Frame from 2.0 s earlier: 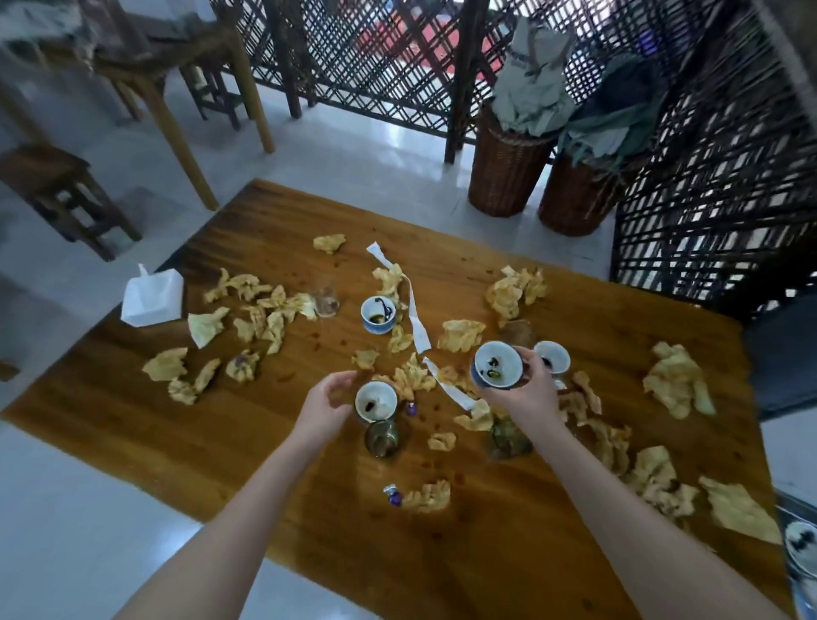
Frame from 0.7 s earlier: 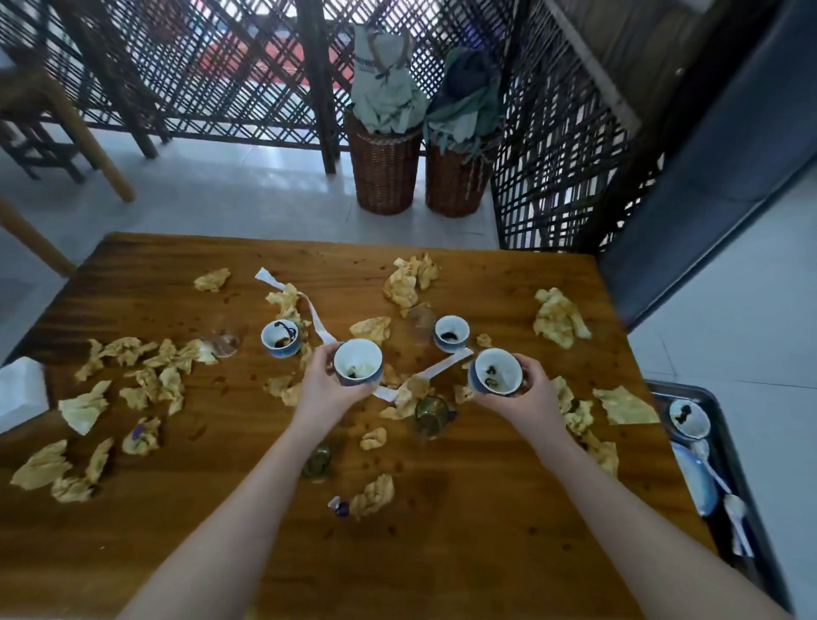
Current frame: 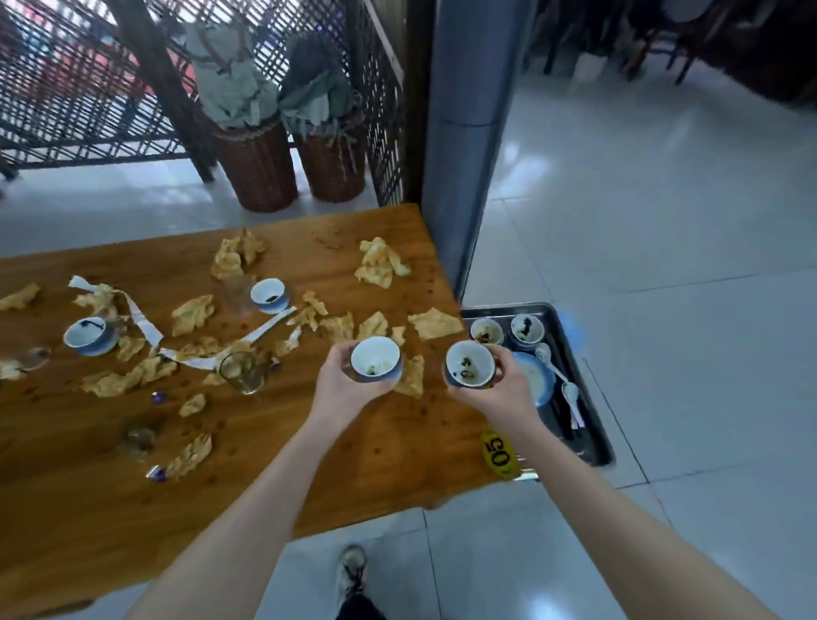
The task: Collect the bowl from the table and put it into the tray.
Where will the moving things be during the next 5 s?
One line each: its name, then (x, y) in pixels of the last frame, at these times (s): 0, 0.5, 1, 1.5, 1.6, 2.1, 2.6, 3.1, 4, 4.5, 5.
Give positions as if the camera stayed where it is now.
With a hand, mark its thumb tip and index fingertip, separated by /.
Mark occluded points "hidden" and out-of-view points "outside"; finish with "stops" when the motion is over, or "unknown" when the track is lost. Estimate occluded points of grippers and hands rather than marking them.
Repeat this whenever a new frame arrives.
small ceramic cup with light residue: (375, 359) (515, 335) (552, 336) (531, 394) (522, 406) (497, 423) (492, 430) (498, 426) (498, 426) hidden hidden
small ceramic cup with sauce specks: (468, 366) (598, 368) (611, 347) (576, 379) (565, 391) (527, 423) stops
left hand: (397, 382)/(366, 346) (533, 359)/(510, 322) (570, 357)/(544, 324) (553, 406)/(519, 386) (545, 418)/(510, 397) (512, 435)/(483, 414) (500, 444)/(474, 419) (519, 438)/(497, 413) (441, 339)/(426, 323) (177, 385)/(157, 367) (80, 401)/(61, 382)
right hand: (446, 391)/(475, 349) (571, 389)/(603, 358) (593, 367)/(613, 338) (567, 394)/(571, 369) (558, 409)/(561, 381) (521, 437)/(526, 411) (513, 442)/(522, 416) (539, 425)/(543, 402) (484, 308)/(474, 287) (278, 326)/(266, 297) (221, 321)/(213, 295)

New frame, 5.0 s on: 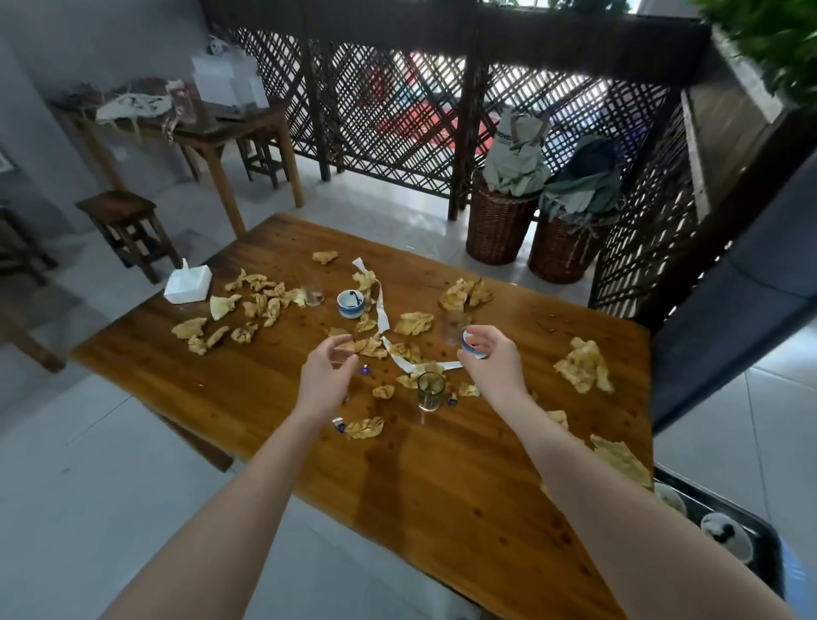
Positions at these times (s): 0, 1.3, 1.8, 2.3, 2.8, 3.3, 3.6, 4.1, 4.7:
small ceramic cup with dark sauce streak: (351, 303) (352, 302) (379, 284) (423, 289) (433, 299) (468, 373) (515, 446) outside outside
small ceramic cup with dark sauce patch: (474, 343) (474, 343) (476, 337) (478, 351) (493, 341) (526, 415) (577, 498) outside outside
left hand: (354, 354)/(350, 335) (360, 316)/(345, 289) (392, 297)/(378, 275) (435, 304)/(423, 281) (445, 317)/(433, 288) (475, 401)/(473, 358) (521, 484)/(522, 427) outside outside
right hand: (459, 351)/(464, 329) (423, 302)/(433, 291) (460, 328)/(473, 317) (458, 349)/(487, 332) (471, 344)/(500, 324) (494, 416)/(536, 397) (538, 502)/(592, 484) outside outside

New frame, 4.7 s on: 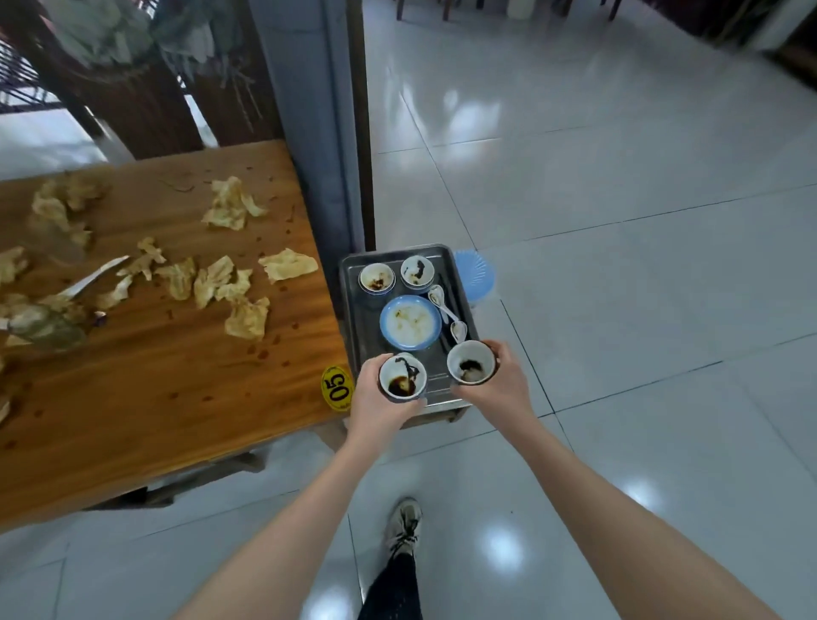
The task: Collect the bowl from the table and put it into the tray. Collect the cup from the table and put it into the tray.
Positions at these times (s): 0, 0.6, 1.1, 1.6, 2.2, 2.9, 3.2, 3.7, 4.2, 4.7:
small ceramic cup with dark sauce streak: (402, 377) (389, 384) (379, 398) stops
small ceramic cup with dark sauce patch: (471, 363) (439, 364) (416, 386) (410, 391) stops
left hand: (426, 403)/(399, 363) (411, 397)/(384, 373) (398, 406)/(372, 387) (393, 410)/(370, 387) (400, 410)/(369, 386) (356, 369)/(338, 350) (215, 363)/(193, 342) outside outside outside
right hand: (454, 390)/(474, 349) (429, 386)/(437, 351) (408, 404)/(415, 376) (399, 409)/(412, 382) (422, 399)/(429, 370) (430, 346)/(423, 314) (350, 306)/(344, 268) (96, 327)/(99, 285) (60, 341)/(59, 303) (45, 355)/(57, 315)

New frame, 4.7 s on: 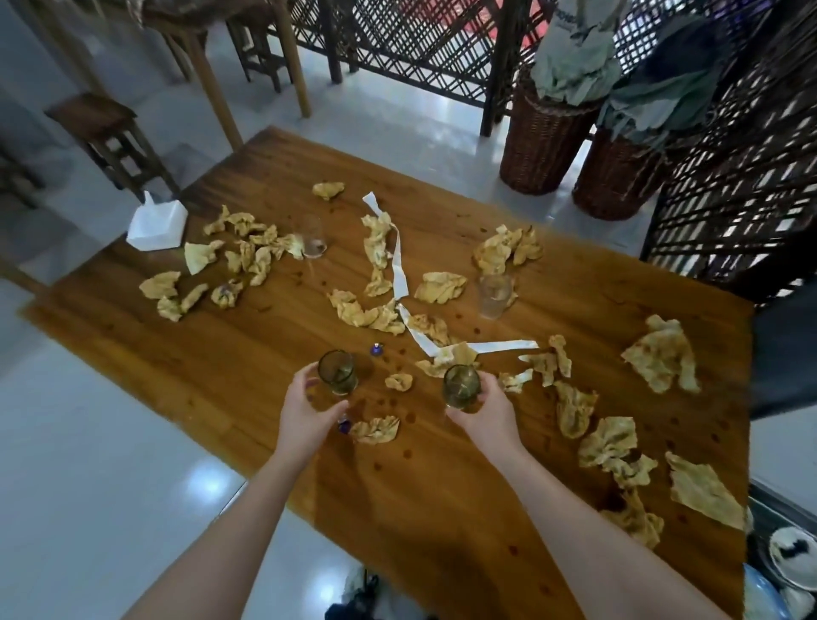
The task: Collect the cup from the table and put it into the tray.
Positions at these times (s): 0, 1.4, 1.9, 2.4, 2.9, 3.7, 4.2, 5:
green drinking glass: (337, 372) (558, 411) (709, 596) outside outside outside outside outside
green drinking glass: (462, 387) (714, 573) outside outside outside outside outside outside
left hand: (350, 401)/(319, 362) (574, 455)/(574, 402) outside/(738, 599) outside outside outside outside outside
right hand: (443, 409)/(467, 374) (660, 551)/(723, 559) outside outside outside outside outside outside

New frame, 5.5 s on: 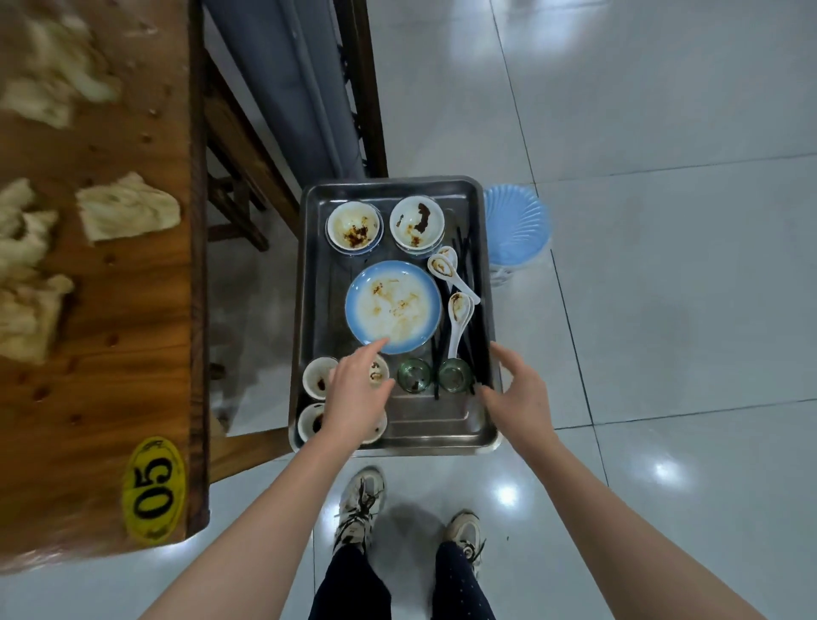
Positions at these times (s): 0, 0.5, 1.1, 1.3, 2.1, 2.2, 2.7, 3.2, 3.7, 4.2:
left hand: (394, 378)/(386, 335) (229, 379)/(198, 293) unknown
right hand: (482, 388)/(490, 345) (429, 348)/(425, 271) unknown

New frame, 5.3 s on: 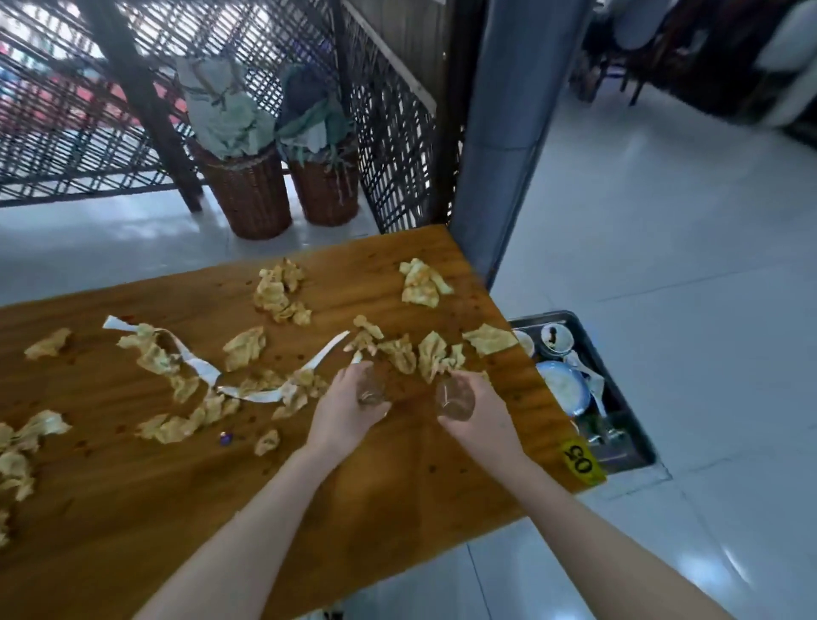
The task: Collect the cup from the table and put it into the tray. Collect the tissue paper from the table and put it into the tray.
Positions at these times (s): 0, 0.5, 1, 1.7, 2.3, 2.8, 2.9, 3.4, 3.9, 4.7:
small clear glass: (370, 387) (509, 365) (588, 343) (625, 427) (606, 456) (609, 453) (610, 454) (610, 454) (610, 454) hidden
small clear glass: (454, 396) (592, 390) (674, 360) (671, 417) (632, 448) (635, 446) (636, 447) (636, 447) (636, 447) hidden
left hand: (389, 401)/(371, 363) (529, 379)/(512, 346) (605, 360)/(597, 329) (641, 437)/(627, 413) (617, 466)/(600, 443) (618, 465)/(595, 435) (617, 464)/(598, 432) (628, 410)/(618, 383) (542, 397)/(538, 372) (410, 399)/(409, 374)
right hand: (436, 415)/(448, 374) (570, 406)/(585, 372) (652, 372)/(668, 347) (662, 426)/(665, 409) (632, 460)/(625, 440) (644, 461)/(638, 439) (660, 456)/(645, 436) (676, 398)/(658, 375) (611, 356)/(592, 334) (491, 387)/(476, 357)

